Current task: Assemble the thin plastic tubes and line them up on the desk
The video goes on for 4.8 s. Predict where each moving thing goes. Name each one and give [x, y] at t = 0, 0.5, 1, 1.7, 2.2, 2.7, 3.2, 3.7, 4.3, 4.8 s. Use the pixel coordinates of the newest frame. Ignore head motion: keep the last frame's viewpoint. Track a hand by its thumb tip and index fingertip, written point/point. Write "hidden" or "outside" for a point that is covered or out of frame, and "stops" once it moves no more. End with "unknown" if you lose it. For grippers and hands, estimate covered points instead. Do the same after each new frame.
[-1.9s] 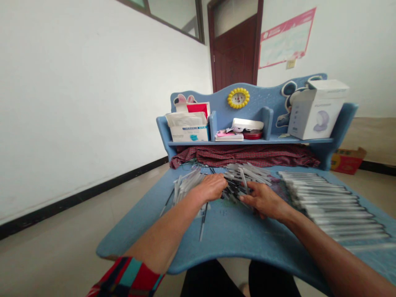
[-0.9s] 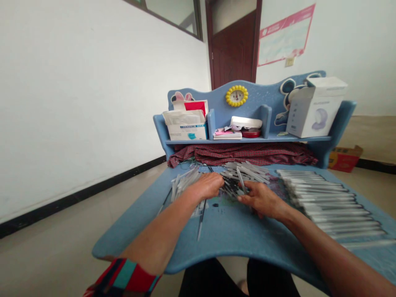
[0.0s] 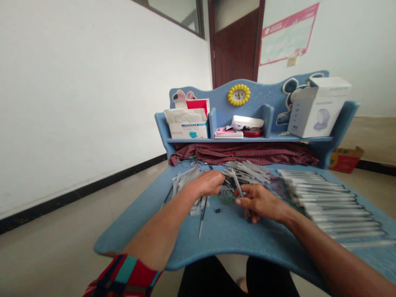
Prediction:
translucent plastic pen tube: [240, 191] [241, 191] [239, 193] [237, 194] [237, 188] [237, 186] [243, 176] [344, 226] [343, 235] [347, 243]
left hand: [217, 187]/[220, 190] [219, 185]/[222, 190] [221, 178]/[223, 182] [228, 180]/[227, 185] [231, 174]/[228, 178] [231, 175]/[228, 180] [237, 171]/[231, 181] [235, 193]/[230, 196] [232, 193]/[229, 195] [229, 196]/[227, 198]
right hand: [234, 202]/[235, 201] [237, 202]/[236, 200] [239, 207]/[240, 204] [239, 206]/[240, 209] [240, 194]/[242, 203] [241, 194]/[239, 199] [249, 185]/[247, 184] [359, 225]/[350, 228] [364, 228]/[356, 233] [373, 238]/[347, 237]

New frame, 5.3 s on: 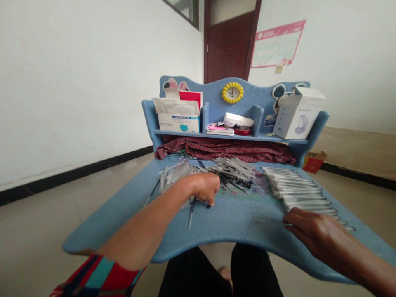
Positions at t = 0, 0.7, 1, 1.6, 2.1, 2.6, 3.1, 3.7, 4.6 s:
translucent plastic pen tube: [322, 228] [334, 228] stops
small black pen cap: [209, 205] hidden hidden [231, 181] hidden hidden hidden hidden [256, 155]
left hand: [210, 205]/[209, 201] [211, 198]/[211, 200] [219, 187]/[221, 188] [233, 184]/[229, 183] [225, 175]/[224, 177] [220, 171]/[223, 174] [222, 173]/[225, 175] [224, 173]/[227, 172] [231, 175]/[231, 177]
right hand: [284, 225]/[286, 233] [234, 202]/[233, 206] [220, 197]/[224, 200] [228, 187]/[226, 191] [237, 178]/[233, 178] [240, 176]/[236, 176] [242, 173]/[238, 173] [244, 170]/[241, 173] [256, 158]/[254, 158]

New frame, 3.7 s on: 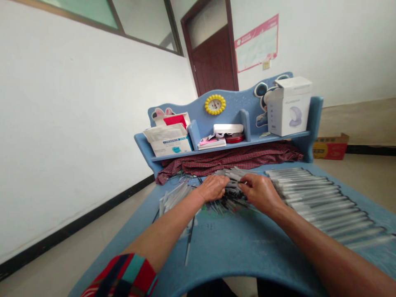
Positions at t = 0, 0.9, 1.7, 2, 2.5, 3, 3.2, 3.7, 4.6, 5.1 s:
small black pen cap: hidden [241, 170] [264, 153] [263, 154] [261, 155] [261, 157] [255, 160] hidden hidden hidden
translucent plastic pen tube: hidden [230, 185] [223, 184] [224, 185] [224, 187] [224, 188] [225, 189] [226, 190] [229, 196] [229, 207]
thin black pen refill: hidden [236, 178] [242, 168] [242, 169] [242, 171] [241, 172] [238, 176] [232, 183] hidden hidden
left hand: [223, 189]/[226, 187] [227, 193]/[227, 195] [219, 196]/[216, 197] [221, 198]/[218, 199] [221, 199]/[219, 200] [224, 202]/[221, 203] [225, 203]/[223, 204] [225, 203]/[226, 203] [224, 208]/[226, 209] [222, 217]/[223, 217]
right hand: [240, 184]/[239, 187] [243, 172]/[244, 171] [265, 155]/[268, 154] [264, 156]/[266, 155] [263, 156]/[265, 156] [261, 158]/[263, 158] [256, 161]/[258, 162] [236, 183]/[238, 183] [238, 195]/[235, 197] [239, 207]/[243, 213]

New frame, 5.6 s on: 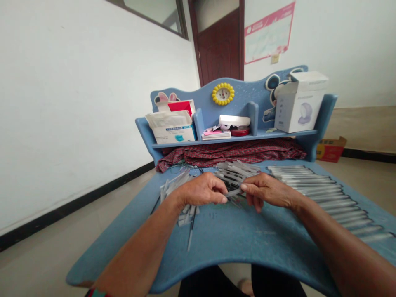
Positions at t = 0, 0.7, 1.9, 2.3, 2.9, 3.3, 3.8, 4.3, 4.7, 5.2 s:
translucent plastic pen tube: [233, 193] [234, 192] [234, 191] [234, 190] [235, 188] [241, 180] [255, 168] [254, 168] [254, 167] [250, 171]
left hand: [227, 204]/[227, 204] [229, 204]/[229, 204] [229, 204]/[229, 204] [228, 203]/[229, 204] [229, 199]/[228, 199] [238, 192]/[237, 195] [226, 188]/[229, 191] [226, 195]/[228, 196] [210, 184]/[214, 187] [220, 185]/[217, 186]
right hand: [240, 190]/[248, 200] [239, 189]/[247, 196] [239, 186]/[249, 200] [239, 188]/[247, 197] [241, 185]/[249, 194] [235, 186]/[234, 189] [255, 160]/[259, 169] [255, 161]/[257, 170] [255, 160]/[258, 170] [251, 163]/[254, 172]

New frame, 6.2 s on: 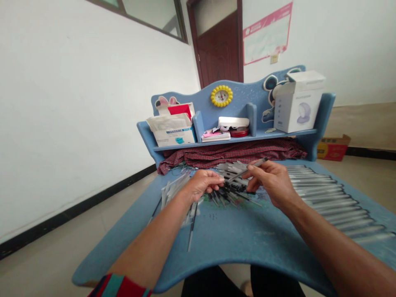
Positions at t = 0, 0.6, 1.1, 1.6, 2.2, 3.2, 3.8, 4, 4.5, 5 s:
small black pen cap: [265, 160] [265, 162] [263, 163] [260, 160] [249, 164] [241, 173] [244, 164] hidden hidden hidden
translucent plastic pen tube: [245, 172] [245, 171] [245, 173] [247, 174] [246, 182] [242, 189] [242, 180] [242, 177] [261, 187] [337, 204]
left hand: [226, 181]/[222, 183] [229, 180]/[223, 183] [229, 183]/[227, 181] [237, 193]/[236, 196] [246, 205]/[243, 207] [247, 212]/[247, 212] [245, 205]/[242, 206] [243, 199]/[233, 200] [246, 206]/[241, 209] [244, 205]/[241, 209]
right hand: [247, 166]/[249, 171] [245, 168]/[246, 169] [244, 170]/[245, 171] [246, 168]/[247, 173] [244, 179]/[245, 185] [242, 189]/[244, 195] [242, 179]/[244, 186] [245, 173]/[245, 172] [271, 192]/[263, 193] [356, 207]/[346, 207]

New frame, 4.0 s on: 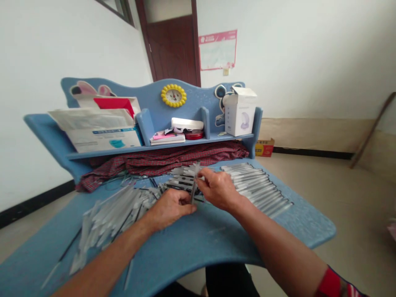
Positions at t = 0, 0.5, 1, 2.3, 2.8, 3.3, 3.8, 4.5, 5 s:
translucent plastic pen tube: [195, 186] [213, 192] [267, 195] hidden hidden hidden hidden hidden hidden
left hand: [196, 208]/[186, 212] [198, 216]/[194, 220] [197, 214]/[194, 219] [155, 212]/[158, 214] [135, 208]/[141, 211] [129, 204]/[136, 206] [143, 205]/[150, 208] [165, 196]/[170, 196] [159, 195]/[162, 196]
right hand: [198, 181]/[198, 179] [221, 196]/[215, 197] [276, 194]/[271, 195] [202, 229]/[204, 234] [135, 266]/[133, 273] [139, 264]/[136, 269] unknown

